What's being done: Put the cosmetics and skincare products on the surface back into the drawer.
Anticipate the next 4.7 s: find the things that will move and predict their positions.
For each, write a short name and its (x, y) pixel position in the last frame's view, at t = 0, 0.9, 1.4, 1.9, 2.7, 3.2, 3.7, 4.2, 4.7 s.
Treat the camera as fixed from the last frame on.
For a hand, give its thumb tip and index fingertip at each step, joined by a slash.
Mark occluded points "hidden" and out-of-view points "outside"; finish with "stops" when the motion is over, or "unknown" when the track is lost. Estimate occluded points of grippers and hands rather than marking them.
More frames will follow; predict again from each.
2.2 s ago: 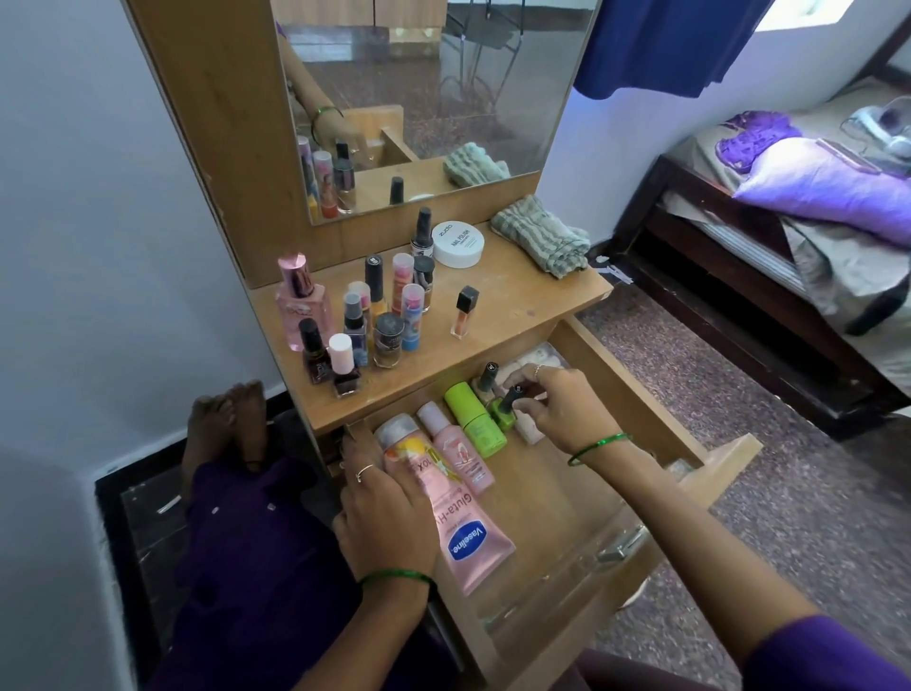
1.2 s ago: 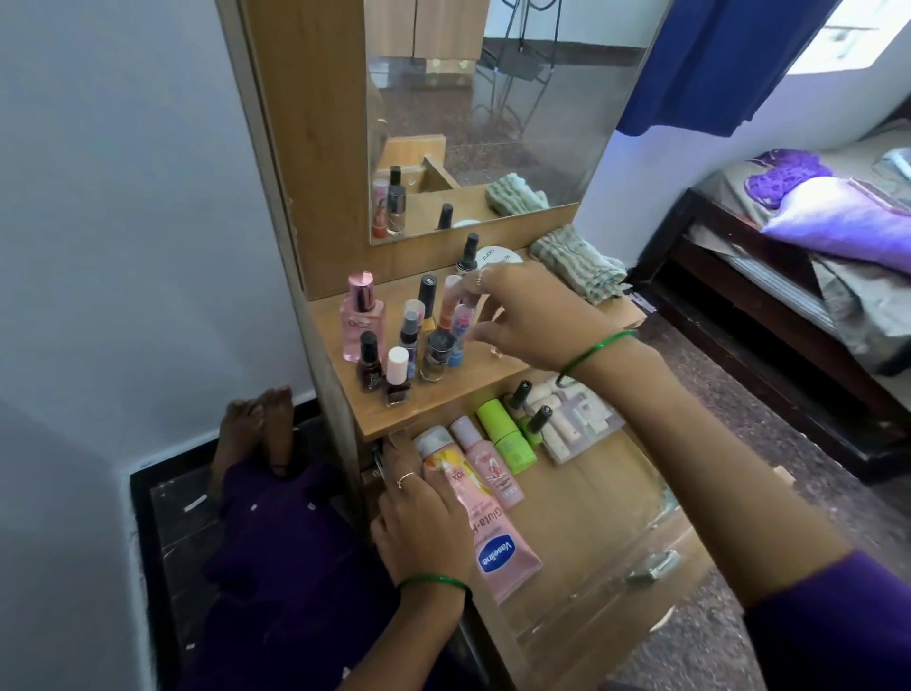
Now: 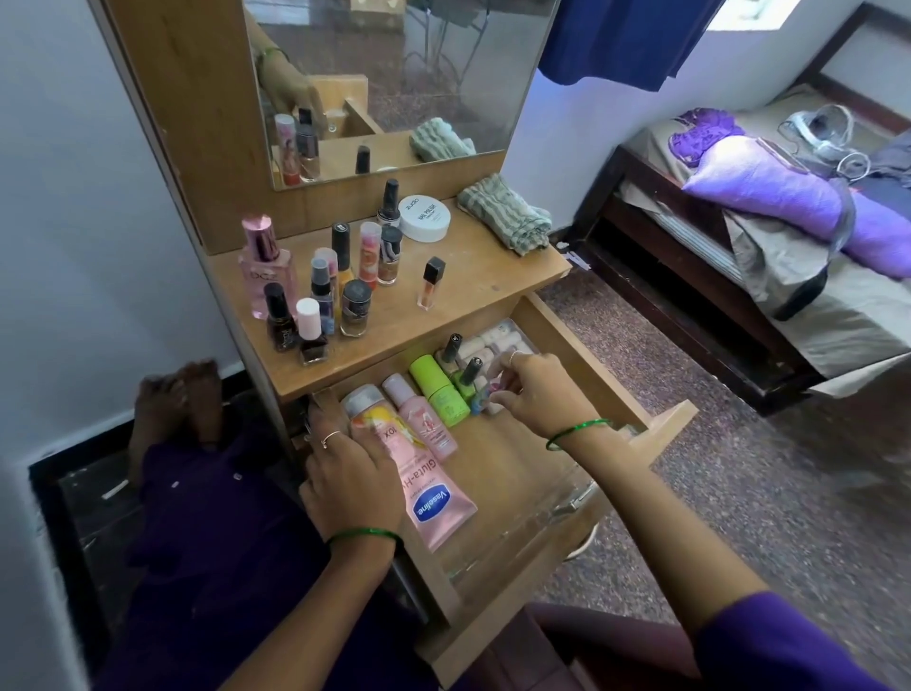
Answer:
blue-grey nail polish with black cap: (323, 299) (323, 299) (323, 299) (314, 276) (504, 418) (489, 414) stops
squat grey glitter nail polish: (354, 309) (354, 309) (354, 309) (354, 309) (354, 309) (354, 309) (354, 309) (353, 308) (531, 362)
left hand: (357, 427)/(322, 414) (357, 426)/(328, 415) (362, 430)/(339, 425) (362, 428)/(336, 420) (346, 428)/(314, 416) (354, 428)/(323, 416) (357, 428)/(319, 410) (360, 428)/(343, 429) (357, 429)/(333, 425)
right hand: (498, 398)/(494, 384) (416, 301)/(414, 277) (326, 264)/(303, 248) (320, 253)/(316, 243) (512, 406)/(521, 402) (502, 408)/(514, 403) (525, 384)/(524, 361) (342, 318)/(357, 279) (518, 376)/(534, 360)

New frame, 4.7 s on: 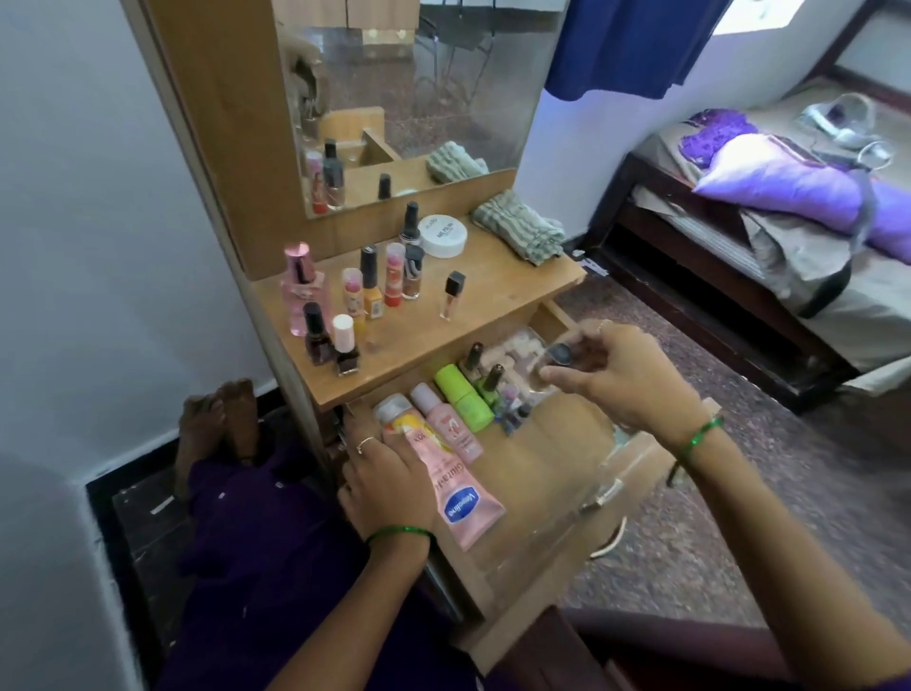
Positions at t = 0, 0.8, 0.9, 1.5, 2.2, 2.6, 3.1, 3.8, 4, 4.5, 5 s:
squat grey glitter nail polish: (549, 365) (540, 411) stops
peach lip gloss with square black cap: (451, 295) (451, 295) (451, 295) (451, 295) (514, 297) (566, 387) (557, 395) (550, 398) stops
brown nail polish with dark cap: (411, 272) (411, 272) (411, 272) (411, 272) (411, 272) (411, 272) (411, 272) (411, 272) (411, 272) (431, 270) (588, 371)
left hand: (389, 435)/(366, 432) (386, 432)/(366, 430) (386, 432)/(362, 425) (388, 432)/(363, 425) (388, 434)/(369, 431) (386, 434)/(359, 421) (386, 432)/(351, 416) (386, 433)/(362, 424) stops
right hand: (538, 378)/(553, 363) (534, 420)/(543, 406) (534, 421)/(544, 405) (563, 345)/(546, 327) (509, 298)/(512, 281) (563, 398)/(566, 387) (557, 402)/(554, 395) (534, 315)/(521, 297) (442, 286)/(430, 234) (439, 274)/(430, 251) (590, 376)/(588, 358)

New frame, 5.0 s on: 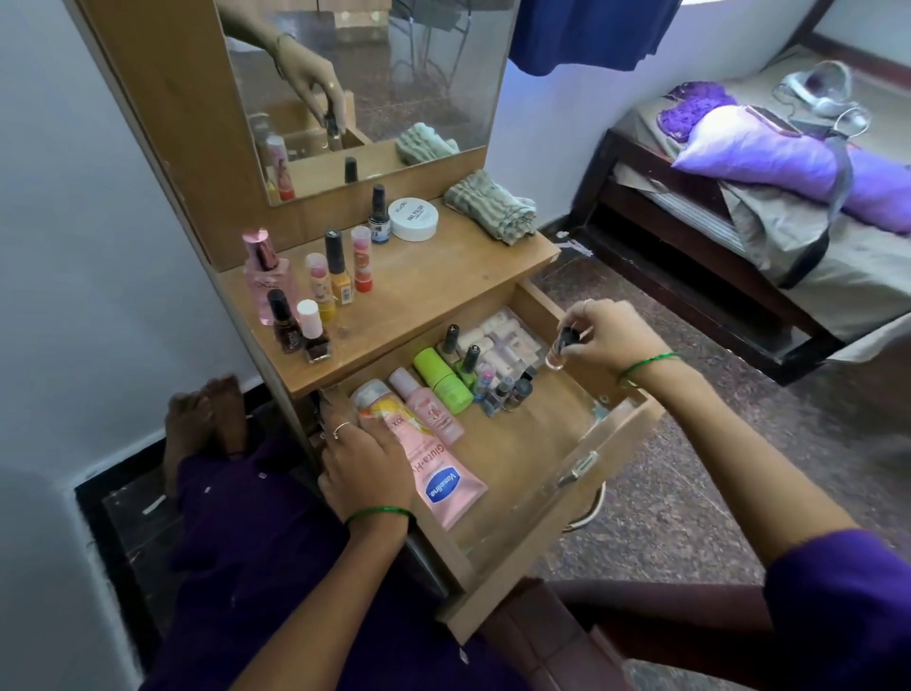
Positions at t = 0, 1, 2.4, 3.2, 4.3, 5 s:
brown nail polish with dark cap: (562, 348) (539, 372) stops
pink and red lip balm: (362, 259) (362, 259) (554, 303) (554, 351) hidden (550, 357)
clear nail polish with black cap: (379, 217) (379, 217) (379, 217) (379, 217) (379, 217) (514, 287)
right hand: (565, 353)/(563, 336) (547, 386)/(542, 357) (566, 301)/(568, 291) (565, 357)/(553, 351) (394, 212)/(368, 159) (538, 273)/(534, 267)

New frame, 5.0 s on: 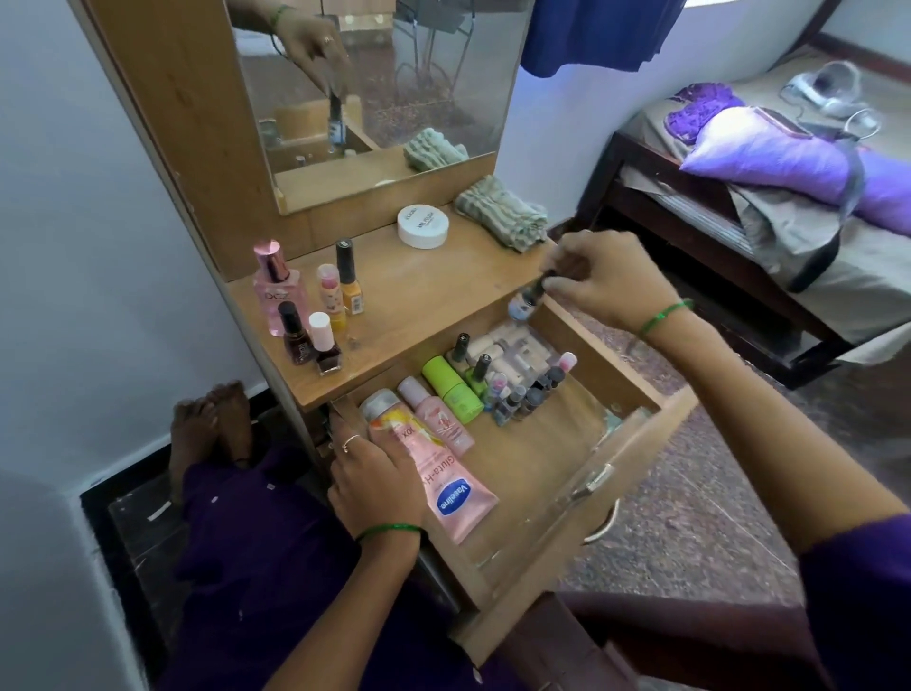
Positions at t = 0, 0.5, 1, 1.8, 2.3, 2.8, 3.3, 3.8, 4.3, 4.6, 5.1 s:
clear nail polish with black cap: (528, 298) (591, 364) (576, 361) stops
dark nail polish with white cap: (325, 343) (325, 343) (325, 343) (325, 343) (322, 351) (506, 407) (488, 417) stops
yellow lip balm with pink cap: (332, 296) (332, 296) (332, 296) (332, 296) (332, 296) (332, 296) (332, 296) (332, 296) (332, 296) (335, 301) (457, 328)
left hand: (373, 430)/(360, 434) (371, 430)/(342, 417) (375, 427)/(340, 418) (376, 429)/(351, 424) (373, 429)/(343, 418) (373, 430)/(343, 419) (373, 429)/(343, 419) (373, 428)/(342, 423) (372, 428)/(348, 425) (373, 429)/(351, 428) (372, 427)/(336, 415)
right hand: (552, 282)/(548, 276) (610, 357)/(597, 351) (575, 360)/(575, 354) (379, 321)/(385, 299) (310, 343)/(323, 329) (503, 396)/(513, 389) (498, 404)/(494, 405) (491, 391)/(486, 382) (318, 283)/(302, 226) (328, 278)/(322, 260) (465, 322)/(477, 304)

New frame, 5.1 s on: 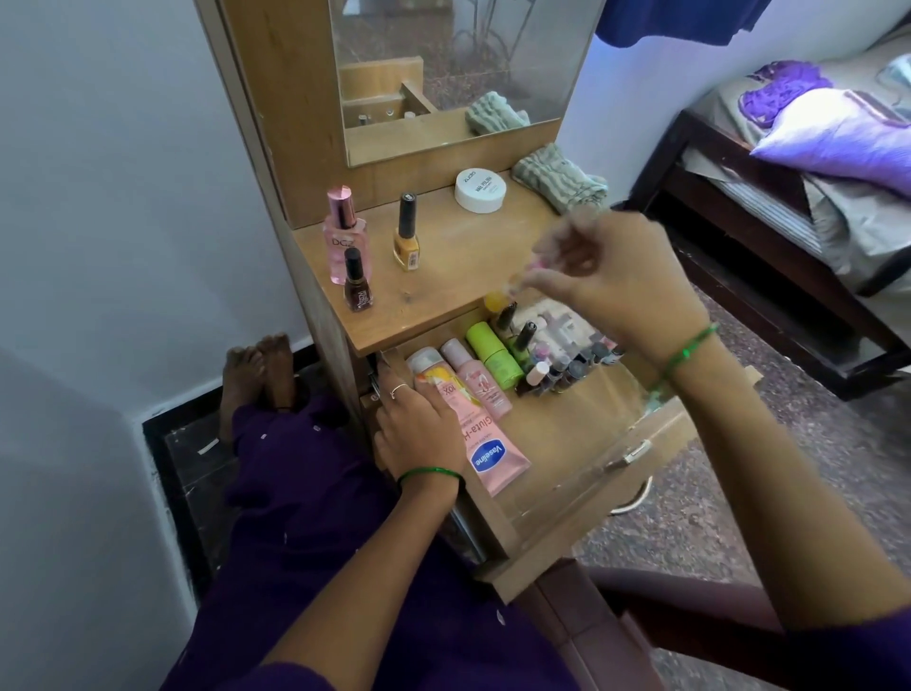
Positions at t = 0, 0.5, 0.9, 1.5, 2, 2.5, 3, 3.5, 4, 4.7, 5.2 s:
yellow lip balm with pink cap: (514, 286) (525, 381) stops
yellow nail polish with black cap: (407, 235) (407, 235) (407, 235) (407, 235) (435, 245) (549, 407) (518, 414) stops
dark maroon nail polish with black cap: (356, 281) (356, 281) (356, 281) (356, 281) (356, 281) (356, 281) (356, 281) (356, 281) (356, 281) (565, 387) (549, 388)
left hand: (418, 380)/(384, 366) (417, 379)/(383, 367) (418, 381)/(391, 375) (419, 382)/(395, 377) (420, 382)/(396, 377) (419, 380)/(386, 369) (418, 381)/(387, 368) (419, 381)/(390, 372) (420, 382)/(404, 384) (417, 382)/(391, 370) (418, 380)/(395, 377)
right hand: (524, 280)/(538, 264) (532, 377)/(526, 364) (525, 375)/(518, 367) (446, 234)/(434, 195) (455, 213)/(434, 212) (554, 391)/(550, 395) (522, 404)/(516, 401) (473, 332)/(481, 326) (340, 256)/(373, 265) (553, 372)/(583, 382) (533, 387)/(552, 391)

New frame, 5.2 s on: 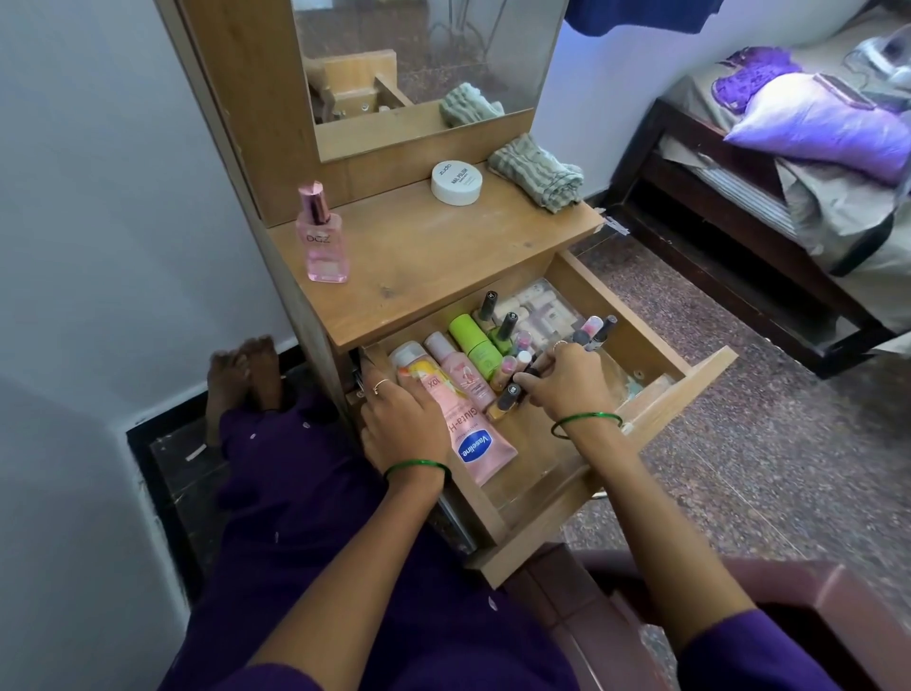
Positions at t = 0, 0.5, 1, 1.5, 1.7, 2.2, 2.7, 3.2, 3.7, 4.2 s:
pink perfume bottle: (322, 237) (322, 237) (320, 245) (402, 252) (522, 270) (576, 374) (560, 384) (557, 385) (556, 421) (554, 440)
right hand: (517, 376)/(535, 379) (520, 333)/(536, 351) (288, 209)/(260, 168) (422, 218)/(402, 218) (538, 246)/(527, 238) (598, 360)/(580, 361) (583, 372)/(564, 378) (575, 373)/(561, 377) (576, 385)/(565, 381) (573, 415)/(579, 405)

